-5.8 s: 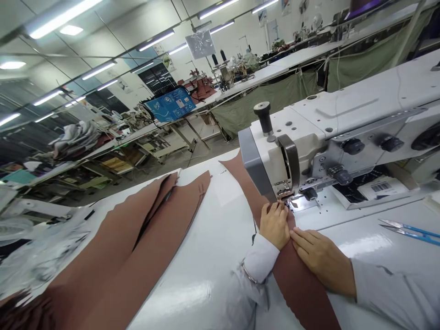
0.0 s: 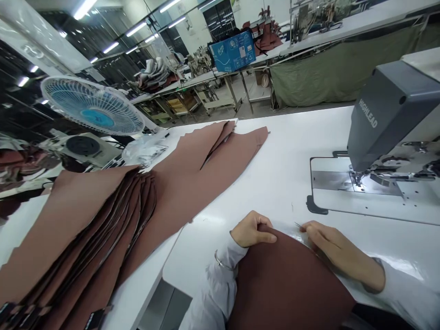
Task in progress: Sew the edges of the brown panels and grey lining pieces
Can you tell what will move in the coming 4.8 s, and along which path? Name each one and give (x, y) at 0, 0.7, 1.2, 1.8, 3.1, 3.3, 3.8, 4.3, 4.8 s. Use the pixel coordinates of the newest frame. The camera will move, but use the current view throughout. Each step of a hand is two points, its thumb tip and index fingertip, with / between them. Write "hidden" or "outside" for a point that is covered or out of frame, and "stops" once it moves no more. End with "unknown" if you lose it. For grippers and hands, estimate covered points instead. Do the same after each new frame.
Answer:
blue thread snips: (311, 234) (309, 248) (316, 251) (310, 250) (304, 246) (305, 247) (305, 247) (305, 247) (299, 244)
right hand: (306, 232)/(306, 245) (307, 246)/(311, 259) (312, 247)/(317, 263) (306, 246)/(311, 260) (304, 246)/(309, 259) (303, 245)/(308, 258) (302, 246)/(308, 258) (303, 245)/(309, 258) (297, 243)/(304, 255)

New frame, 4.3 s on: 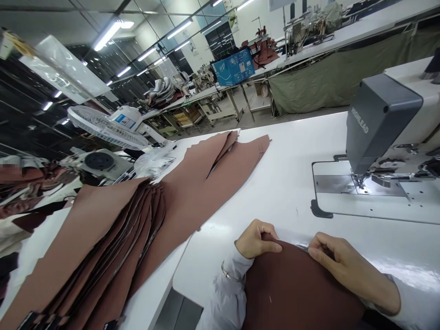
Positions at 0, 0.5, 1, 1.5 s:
blue thread snips: (311, 249) (304, 247) (302, 247) (299, 246)
right hand: (308, 247)/(315, 261) (302, 246)/(310, 258) (300, 246)/(307, 258) (295, 244)/(302, 255)

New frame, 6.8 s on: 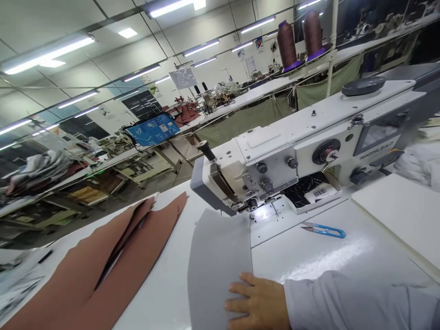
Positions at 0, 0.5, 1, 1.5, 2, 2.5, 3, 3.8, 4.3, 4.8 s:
curved brown panel with grey backing: (219, 270) (215, 263) (211, 256) (221, 299) (223, 298) (224, 303) (235, 302) (243, 292) (244, 283) (241, 281)
white barcode label: hidden (320, 190) (277, 248) (229, 239) (232, 242) (232, 242) (237, 239) (240, 230) (239, 226) (241, 224)

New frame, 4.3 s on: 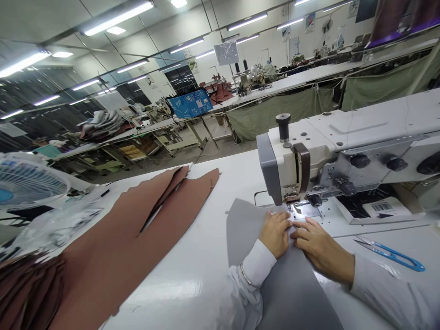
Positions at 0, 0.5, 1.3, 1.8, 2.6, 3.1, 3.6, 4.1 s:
curved brown panel with grey backing: (282, 275) (278, 272) (283, 265) (264, 277) (230, 322) (230, 322) (237, 311) (238, 305)
blue thread snips: (390, 254) (390, 254) (390, 254) (371, 255) (245, 266) (255, 238) (259, 222) (264, 231)
white barcode label: (279, 216) (279, 214) (274, 204) (256, 207) hidden hidden (236, 249) (247, 248)
left hand: (283, 235)/(295, 227) (281, 233)/(294, 223) (289, 221)/(287, 209) (275, 235)/(273, 223) (234, 308)/(241, 265) (234, 307)/(244, 266) (246, 300)/(251, 261) (248, 301)/(258, 263)
right hand: (304, 243)/(297, 251) (302, 251)/(293, 256) (346, 254)/(335, 240) (369, 263)/(360, 250) (247, 270)/(244, 261) (249, 242)/(252, 235) (251, 227)/(254, 226) (260, 235)/(264, 232)

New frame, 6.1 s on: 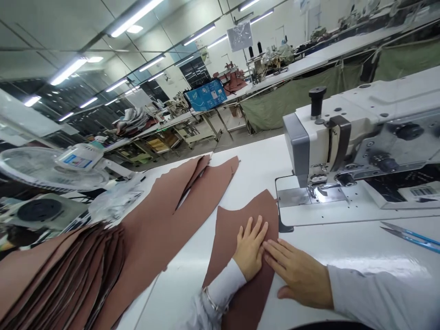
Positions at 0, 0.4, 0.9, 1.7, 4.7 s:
curved brown panel with grey backing: (244, 261) (278, 250) (287, 245) stops
left hand: (260, 243)/(269, 223) (303, 225)/(307, 207) (308, 215)/(310, 197) (312, 222)/(317, 213) (307, 261)/(319, 238)
right hand: (273, 300)/(263, 255) (305, 298)/(301, 261) (308, 272)/(305, 246) (317, 263)/(309, 261) unknown

